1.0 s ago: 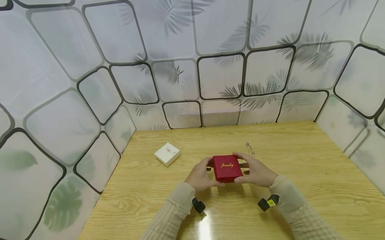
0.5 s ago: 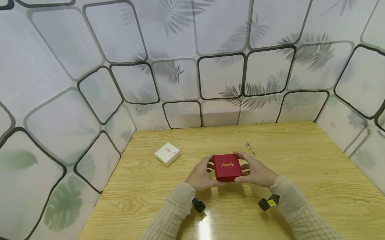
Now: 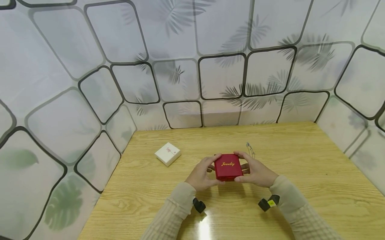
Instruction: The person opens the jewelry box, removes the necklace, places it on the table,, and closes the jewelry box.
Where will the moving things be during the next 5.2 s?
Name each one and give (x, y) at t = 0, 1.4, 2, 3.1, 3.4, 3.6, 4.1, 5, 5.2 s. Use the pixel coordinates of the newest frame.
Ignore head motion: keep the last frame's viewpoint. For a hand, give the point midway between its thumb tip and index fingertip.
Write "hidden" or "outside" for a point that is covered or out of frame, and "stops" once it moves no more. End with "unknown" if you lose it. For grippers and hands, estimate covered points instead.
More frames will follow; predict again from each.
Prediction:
red jewelry box: (228, 167) (228, 167) (229, 168) (229, 166) (230, 166) (230, 165) (233, 162) (238, 155) (238, 155)
left hand: (223, 168) (223, 165) (224, 167) (223, 166) (223, 166) (223, 166) (225, 162) (229, 156) (230, 156)
right hand: (233, 164) (233, 165) (233, 167) (234, 165) (235, 164) (235, 164) (239, 161) (243, 154) (244, 154)

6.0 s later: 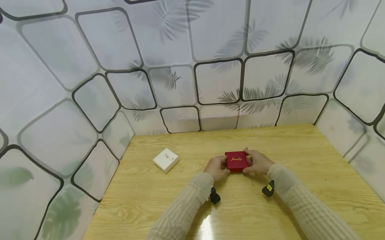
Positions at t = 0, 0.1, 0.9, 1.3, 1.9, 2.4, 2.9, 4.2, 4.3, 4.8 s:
white box lid with pink print: (166, 159) (166, 159) (166, 159) (166, 159) (166, 159) (166, 159) (167, 158) (181, 165) (183, 165) (196, 171)
white jewelry box base: (167, 163) (167, 163) (167, 163) (167, 163) (167, 163) (167, 163) (169, 162) (182, 169) (185, 169) (197, 175)
left hand: (229, 162) (229, 162) (207, 159) (195, 155) (176, 156) (167, 158) (163, 161) (178, 168) (181, 168) (193, 173)
right hand: (243, 159) (243, 159) (241, 154) (228, 161) (214, 169) (208, 172) (206, 175) (213, 179) (213, 180) (216, 182)

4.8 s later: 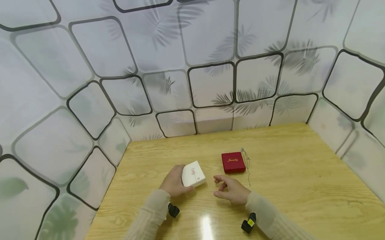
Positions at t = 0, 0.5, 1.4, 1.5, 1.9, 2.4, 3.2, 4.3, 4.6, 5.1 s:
white box lid with pink print: (193, 174) (205, 181) (219, 189) (219, 189) (217, 189) stops
white jewelry box base: (194, 178) (206, 186) (219, 192) (219, 192) (218, 192) (217, 194) (218, 195) (218, 195) (218, 196) (219, 199)
left hand: (190, 176) (202, 183) (215, 189) stops
right hand: (214, 184) (218, 186) (224, 187) (224, 187) (223, 188) stops

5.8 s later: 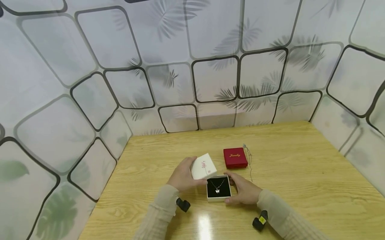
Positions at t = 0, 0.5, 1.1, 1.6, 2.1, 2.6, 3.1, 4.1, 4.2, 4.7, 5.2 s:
white box lid with pink print: (203, 167) (184, 159) (181, 164) (175, 167) (175, 168) (171, 169) stops
left hand: (201, 168) (182, 160) (179, 165) (173, 169) (172, 171) (176, 167) (182, 164) (205, 170) (207, 173) (213, 183) (213, 185)

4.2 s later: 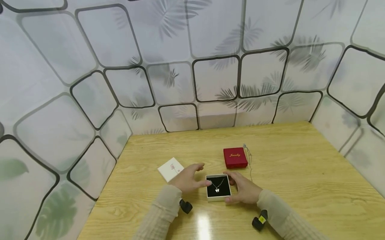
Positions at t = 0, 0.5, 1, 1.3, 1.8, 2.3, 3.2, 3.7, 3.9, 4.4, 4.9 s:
left hand: (207, 172) (212, 183) (213, 184) (213, 184) (214, 184) (214, 183) (215, 182) (214, 182) (214, 182) (216, 183) (218, 184)
right hand: (223, 185) (224, 183) (223, 182) (224, 183) (224, 182) (221, 178) (217, 186) (218, 184) (218, 181) stops

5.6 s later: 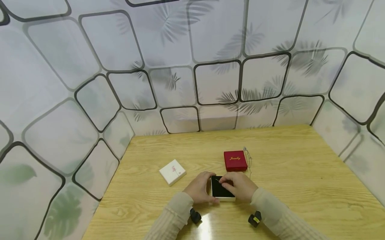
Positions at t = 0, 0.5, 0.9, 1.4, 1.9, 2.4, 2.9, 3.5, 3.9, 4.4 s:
white jewelry box base: (223, 189) (223, 190) (224, 190) (223, 190) (224, 194) (223, 196) (216, 193) (212, 191) (205, 186) (201, 183)
black insert with butterfly necklace: (221, 187) (223, 188) (224, 188) (223, 188) (224, 186) (223, 182) (224, 179) (224, 177) stops
left hand: (218, 187) (218, 187) (218, 188) (218, 188) (218, 189) (217, 190) (211, 190) (206, 189) (199, 186) (196, 183)
right hand: (221, 184) (222, 184) (225, 177) (225, 180) (226, 176) (227, 173) (228, 171) (229, 168) stops

